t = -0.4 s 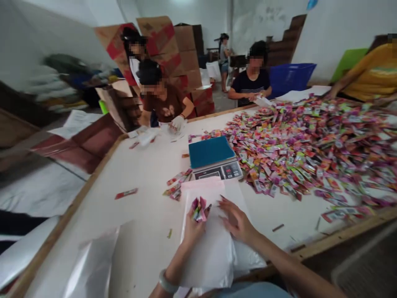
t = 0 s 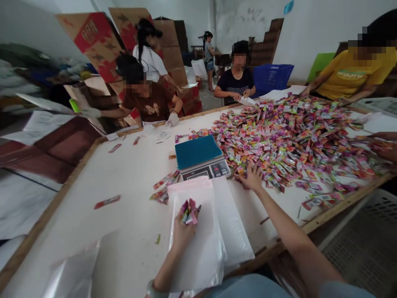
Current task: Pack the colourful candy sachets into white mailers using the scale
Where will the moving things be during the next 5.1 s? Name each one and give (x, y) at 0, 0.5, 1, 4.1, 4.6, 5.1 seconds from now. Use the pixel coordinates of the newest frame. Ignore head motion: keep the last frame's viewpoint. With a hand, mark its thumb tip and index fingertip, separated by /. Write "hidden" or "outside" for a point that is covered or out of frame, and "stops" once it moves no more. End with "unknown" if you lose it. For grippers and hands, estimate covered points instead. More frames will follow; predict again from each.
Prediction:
bunch of colourful candy sachets: (190, 212) (184, 209) (185, 214) (195, 223) stops
left hand: (200, 212)/(194, 209) (198, 206)/(192, 212) (199, 211)/(194, 214) (205, 225)/(196, 222) (203, 225)/(189, 214) (204, 225)/(196, 215)
right hand: (238, 175)/(248, 166) (248, 191)/(246, 183) (262, 174)/(265, 176) (198, 227)/(191, 217) (205, 226)/(194, 214) (206, 226)/(199, 200)

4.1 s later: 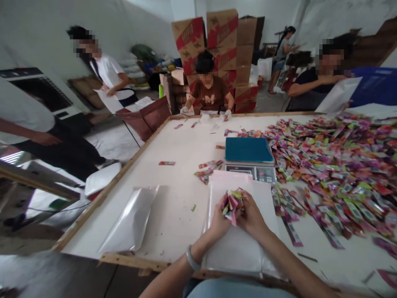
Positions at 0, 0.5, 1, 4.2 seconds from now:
bunch of colourful candy sachets: (233, 204) (230, 204) (233, 206) (260, 177)
left hand: (245, 210)/(234, 204) (243, 210)/(231, 195) (242, 210)/(236, 199) (244, 217)/(224, 184)
right hand: (233, 210)/(229, 199) (239, 213)/(232, 197) (245, 212)/(246, 187) (250, 176)/(251, 169)

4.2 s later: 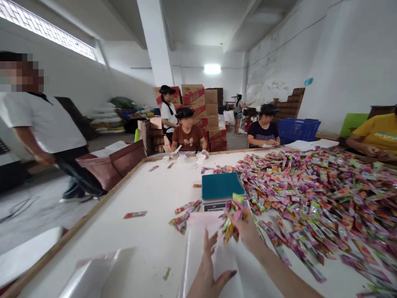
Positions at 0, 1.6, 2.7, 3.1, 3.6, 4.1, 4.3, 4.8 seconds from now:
bunch of colourful candy sachets: (234, 214) (223, 130) (202, 198) (212, 241) (243, 212) (233, 208) (226, 206) (219, 215)
white bubble mailer with pink flap: (210, 261) (210, 261) (210, 261) (210, 261) (210, 261) (217, 292) (207, 295) (238, 230)
left hand: (228, 268)/(204, 230) (223, 271)/(232, 252) (227, 268)/(234, 253) (215, 256)/(223, 252) (215, 243)/(210, 226) (216, 243)/(211, 237) (223, 244)/(225, 241) (218, 234)/(220, 233)
right hand: (224, 214)/(226, 207) (219, 135)/(220, 121) (206, 195)/(194, 187) (214, 240)/(210, 228) (240, 199)/(246, 203) (229, 194)/(234, 200) (220, 195)/(225, 197) (214, 222)/(215, 219)

